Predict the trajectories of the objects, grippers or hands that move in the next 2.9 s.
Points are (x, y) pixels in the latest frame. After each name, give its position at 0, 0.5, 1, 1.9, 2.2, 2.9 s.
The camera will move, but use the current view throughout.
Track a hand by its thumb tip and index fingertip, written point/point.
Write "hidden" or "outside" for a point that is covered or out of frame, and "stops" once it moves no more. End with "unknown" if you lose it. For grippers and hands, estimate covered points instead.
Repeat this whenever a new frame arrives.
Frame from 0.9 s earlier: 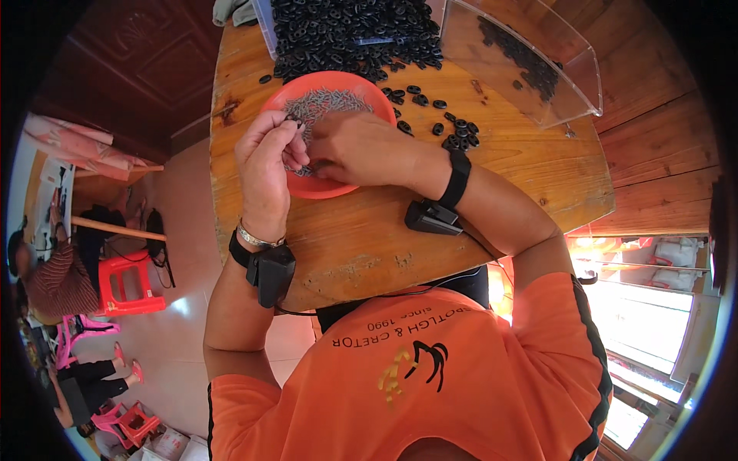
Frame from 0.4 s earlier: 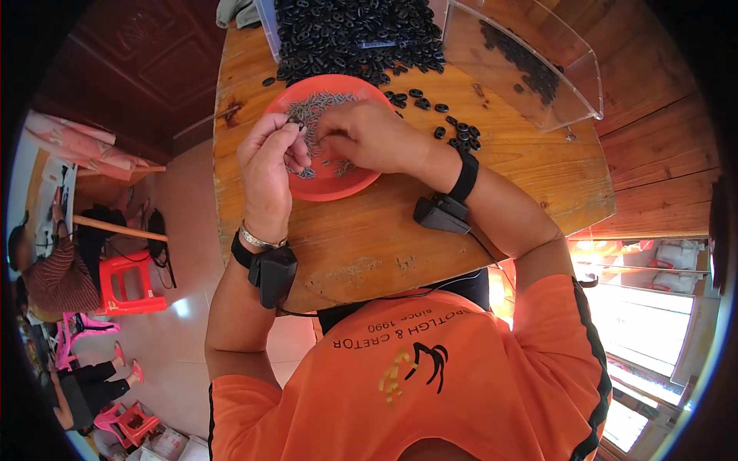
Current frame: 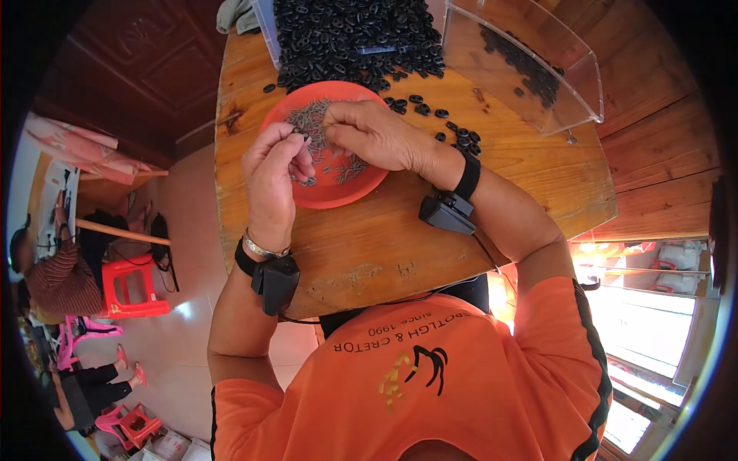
small black oval plastic piece: (302, 133) (313, 137) (324, 143) stops
small gray metal pin: (323, 128) (327, 126) (329, 135) (332, 140) (332, 140) hidden
left hand: (293, 136)/(304, 140) (308, 139)/(315, 144) (322, 148)/(325, 156) stops
right hand: (328, 135)/(334, 139) (337, 129)/(336, 129) (336, 133)/(344, 130) (343, 143)/(344, 135) (345, 141)/(347, 134) (340, 145)/(342, 139)

